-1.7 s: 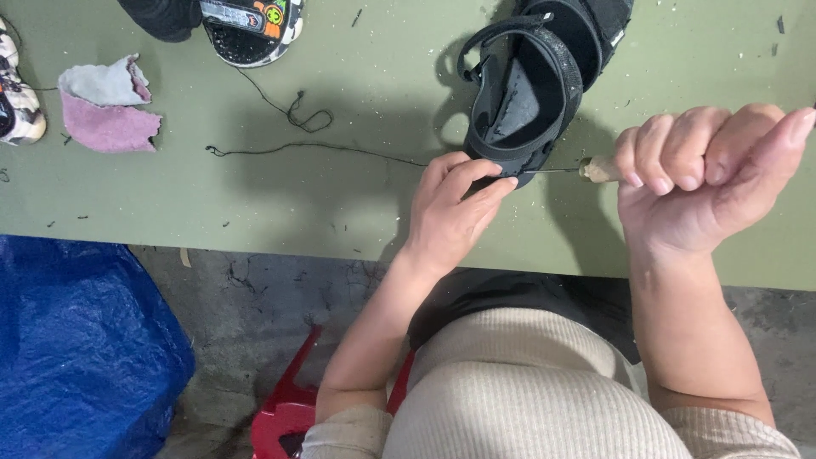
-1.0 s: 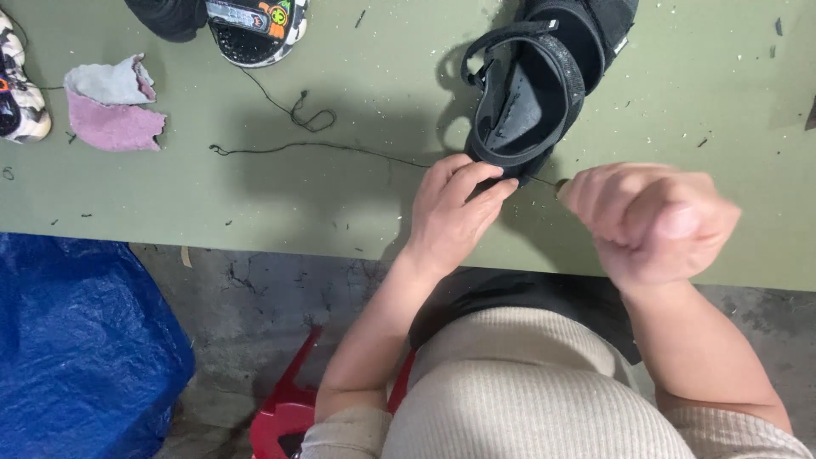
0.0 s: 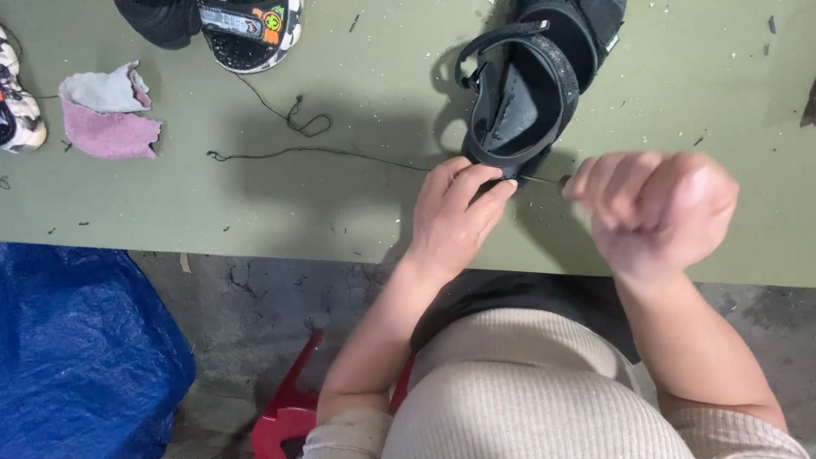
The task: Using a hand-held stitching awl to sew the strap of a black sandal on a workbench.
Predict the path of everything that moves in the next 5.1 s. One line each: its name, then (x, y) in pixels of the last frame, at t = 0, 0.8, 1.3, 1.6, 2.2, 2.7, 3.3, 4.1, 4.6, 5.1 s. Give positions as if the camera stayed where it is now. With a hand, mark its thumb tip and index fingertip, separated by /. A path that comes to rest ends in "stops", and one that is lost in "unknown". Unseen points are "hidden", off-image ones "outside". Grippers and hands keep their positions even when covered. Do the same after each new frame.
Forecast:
black sandal: (538, 79) (537, 79) (536, 81) (536, 80) (537, 80) (538, 83) (516, 83) (508, 88) (513, 91) (513, 92)
wooden-handled stitching awl: (584, 186) (640, 162) (613, 167) (602, 169) (584, 186) (551, 200) (565, 219) (656, 210) (640, 200) (621, 188)
left hand: (493, 187)/(510, 179) (496, 180)/(506, 181) (499, 177)/(503, 183) (499, 179)/(503, 183) (496, 178)/(503, 183) (500, 180)/(501, 171) (512, 196)/(520, 192) (516, 193)/(527, 199) (516, 197)/(524, 197) (513, 194)/(521, 194)
right hand: (690, 171)/(652, 231) (814, 85)/(742, 152) (790, 93)/(710, 162) (766, 98)/(694, 162) (695, 167)/(655, 217) (526, 177)/(546, 228) (567, 240)/(580, 256) (794, 258)/(742, 234) outside/(747, 202) (805, 157)/(714, 195)

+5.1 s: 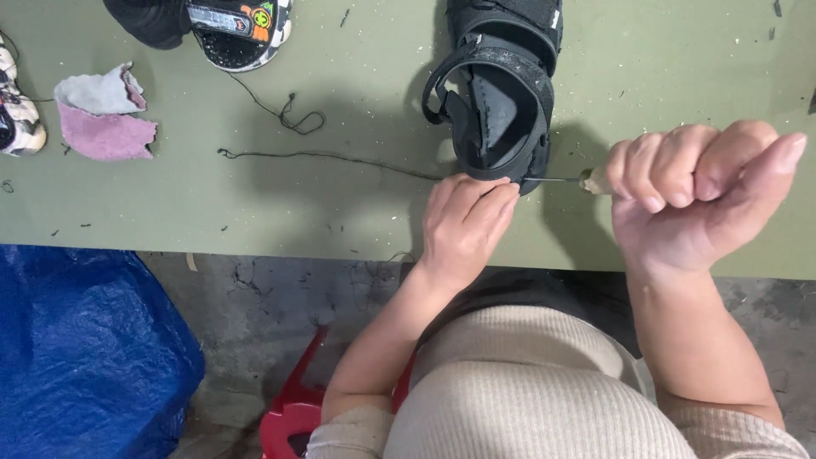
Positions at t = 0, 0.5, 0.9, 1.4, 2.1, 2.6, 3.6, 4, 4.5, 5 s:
wooden-handled stitching awl: (609, 181) (604, 186) (606, 182) (605, 181) (627, 173) (630, 174) (624, 176) (594, 203) (601, 184) (584, 216)
left hand: (505, 188)/(513, 189) (506, 190)/(507, 186) (502, 187)/(506, 182) (492, 184)/(498, 181) (517, 190)/(524, 177) (509, 178)/(513, 178) (512, 188)/(531, 179) (530, 188)/(522, 183) (515, 189)/(531, 186) (515, 190)/(530, 186)
right hand: (797, 146)/(706, 186) (787, 147)/(702, 195) (785, 135)/(705, 185) (780, 131)/(702, 182) (810, 122)/(730, 174) (813, 123)/(731, 174) (792, 129)/(719, 180) (627, 219)/(637, 255) (708, 157)/(674, 195) (652, 227)/(635, 227)

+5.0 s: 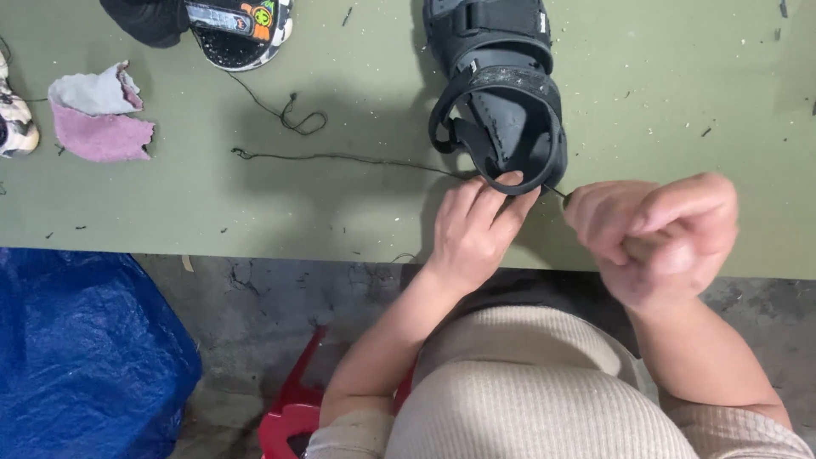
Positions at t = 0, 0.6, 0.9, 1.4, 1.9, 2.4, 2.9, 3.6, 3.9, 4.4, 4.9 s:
black sandal: (497, 87) (495, 86) (492, 88) (492, 88) (488, 90) (511, 67) (509, 65) (513, 66) (512, 64) (514, 63) (503, 64)
wooden-handled stitching awl: (597, 221) (611, 216) (632, 163) (564, 200) (621, 207) (648, 141) (593, 226) (630, 204) (724, 157) (710, 140) (724, 134)
left hand: (520, 192)/(536, 188) (520, 196)/(541, 189) (527, 194)/(542, 188) (512, 199)/(527, 198) (534, 189)/(544, 183) (524, 173)/(537, 168) (530, 172)/(542, 165) (525, 172)/(542, 164) (525, 169)/(540, 165) (516, 164)/(525, 145) (538, 162)/(555, 151)
right hand: (669, 232)/(649, 232) (657, 254)/(640, 227) (796, 151)/(723, 134) (568, 221)/(543, 184) (664, 203)/(633, 195) (774, 115)/(733, 83) (573, 265)/(588, 232) (627, 232)/(660, 199) (801, 147)/(759, 148) (785, 124)/(774, 104) (802, 124)/(792, 104)

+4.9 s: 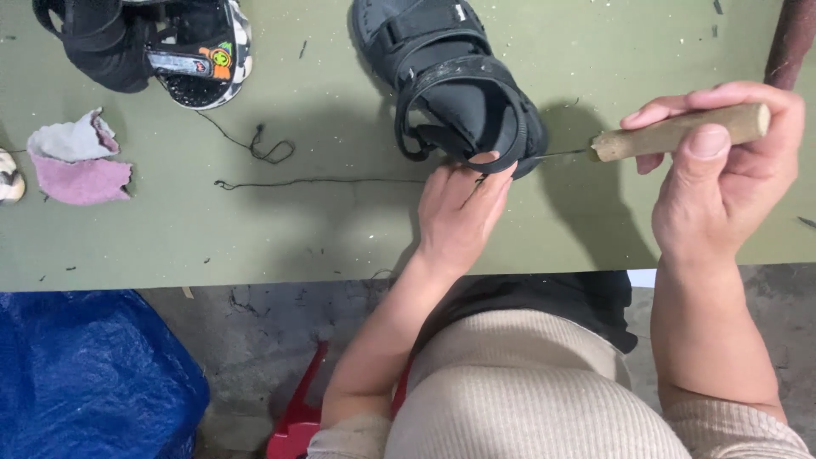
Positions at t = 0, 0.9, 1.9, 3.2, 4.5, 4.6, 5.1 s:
black sandal: (453, 83) (453, 86) (452, 84) (460, 86) (460, 99) (461, 98) (469, 61)
wooden-handled stitching awl: (650, 139) (602, 160) (608, 170) (723, 170) (572, 174) (586, 174) (604, 132)
left hand: (499, 171)/(510, 162) (494, 174)/(513, 168) (495, 174)/(511, 171) (492, 185)/(510, 172) (478, 195)/(473, 192) (478, 194)/(472, 191) (488, 166)/(484, 152)
right hand: (712, 127)/(710, 106) (628, 159)/(639, 134) (611, 164)/(655, 154) (812, 169)/(770, 162) (584, 179)/(618, 160) (600, 177)/(634, 156) (639, 128)/(662, 112)

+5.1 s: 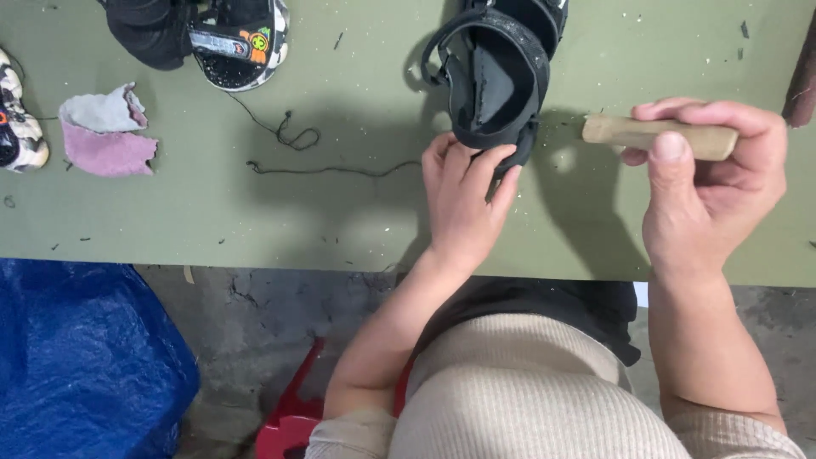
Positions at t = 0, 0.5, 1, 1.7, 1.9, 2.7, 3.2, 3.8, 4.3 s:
black sandal: (501, 61) (511, 36) (515, 25) (513, 29) (514, 30) (517, 30) (514, 33) (514, 34) (518, 26)
wooden-handled stitching awl: (634, 134) (661, 115) (661, 109) (653, 118) (653, 117) (649, 151) (637, 147) (645, 161) (634, 148)
left hand: (511, 165)/(508, 151) (522, 164)/(528, 141) (521, 152)/(529, 143) (514, 157)/(528, 144) (513, 157)/(529, 145) (520, 156)/(533, 145) (521, 176)/(530, 148) stops
right hand: (670, 131)/(692, 118) (703, 109)/(717, 96) (700, 95)/(713, 88) (688, 109)/(699, 101) (689, 110)/(696, 102) (648, 157)/(690, 141) (631, 150)/(676, 113) (626, 173)/(660, 141) (613, 158)/(647, 126)

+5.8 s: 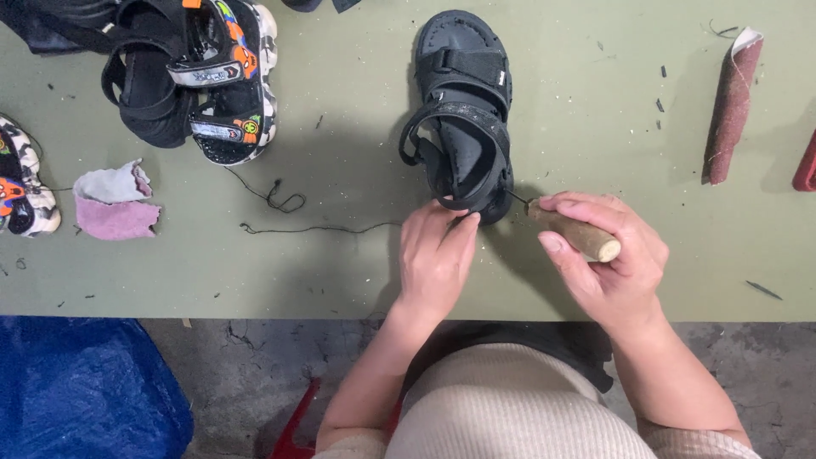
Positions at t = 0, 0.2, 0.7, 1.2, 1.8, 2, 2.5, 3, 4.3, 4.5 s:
wooden-handled stitching awl: (560, 224) (562, 228) (555, 210) (548, 208) (561, 191) (568, 199) (557, 208) (552, 213) (555, 218) (552, 220)
left hand: (467, 218)/(474, 218) (460, 219)/(474, 218) (461, 216)/(467, 209) (480, 212)/(481, 206) (479, 209)/(485, 198) (496, 217)/(484, 196) (481, 219)/(485, 205) (480, 212)/(486, 204) (475, 218)/(481, 211) (474, 218)/(482, 211)
right hand: (543, 233)/(565, 212) (545, 237)/(570, 217) (535, 211)/(552, 194) (530, 208)/(549, 191) (550, 185)/(584, 172) (558, 201)/(594, 183) (540, 216)/(578, 193) (533, 219)/(567, 199) (530, 220)/(556, 200) (529, 221)/(556, 202)

